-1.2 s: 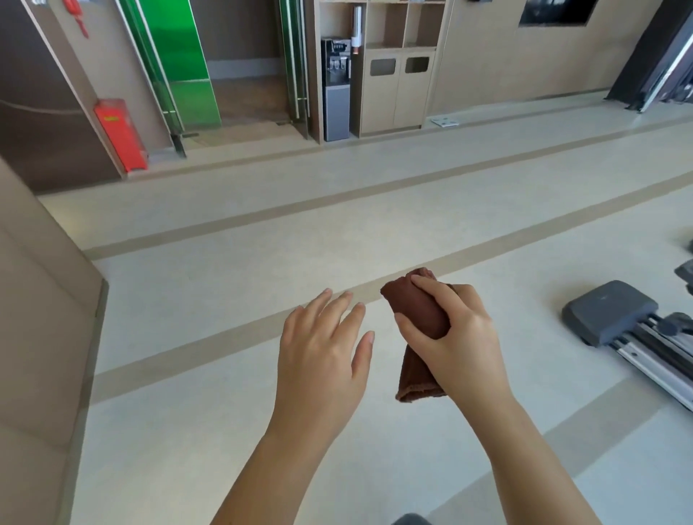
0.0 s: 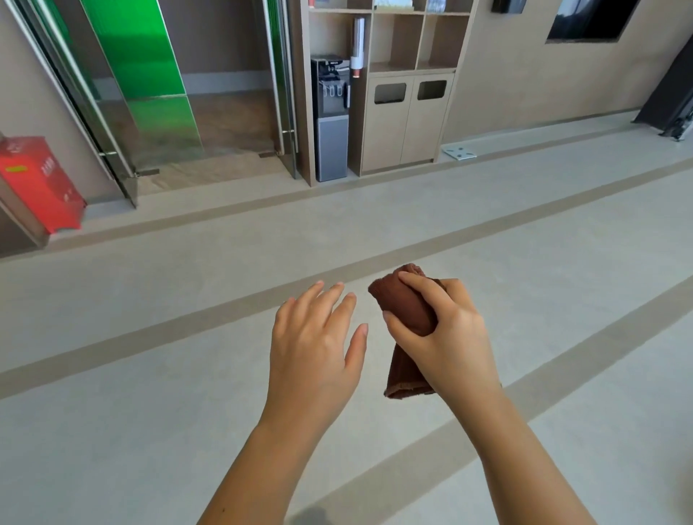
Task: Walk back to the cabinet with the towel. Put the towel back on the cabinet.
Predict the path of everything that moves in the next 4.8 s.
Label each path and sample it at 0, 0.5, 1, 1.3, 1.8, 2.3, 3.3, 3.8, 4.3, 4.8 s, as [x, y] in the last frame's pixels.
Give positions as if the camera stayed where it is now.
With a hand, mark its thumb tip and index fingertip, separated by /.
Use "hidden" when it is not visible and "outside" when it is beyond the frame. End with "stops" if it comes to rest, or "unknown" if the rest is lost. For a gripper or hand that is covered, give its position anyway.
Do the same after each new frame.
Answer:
brown towel: [409, 323] [413, 165] [403, 114] [388, 88] [390, 70] [380, 47] [364, 10] outside [351, 8] [351, 0]
left hand: [360, 327]/[347, 303] [385, 165]/[380, 158] [384, 115]/[379, 115] [372, 86]/[369, 84] [374, 70]/[372, 66] [367, 48]/[365, 44] [354, 9]/[351, 3] outside [344, 2]/outside [345, 2]/[342, 2]
right hand: [384, 314]/[395, 271] [402, 159]/[409, 140] [395, 112]/[400, 99] [382, 86]/[385, 75] [385, 67]/[388, 59] [376, 45]/[378, 36] [360, 6]/outside outside [344, 0]/outside [351, 4]/[349, 0]

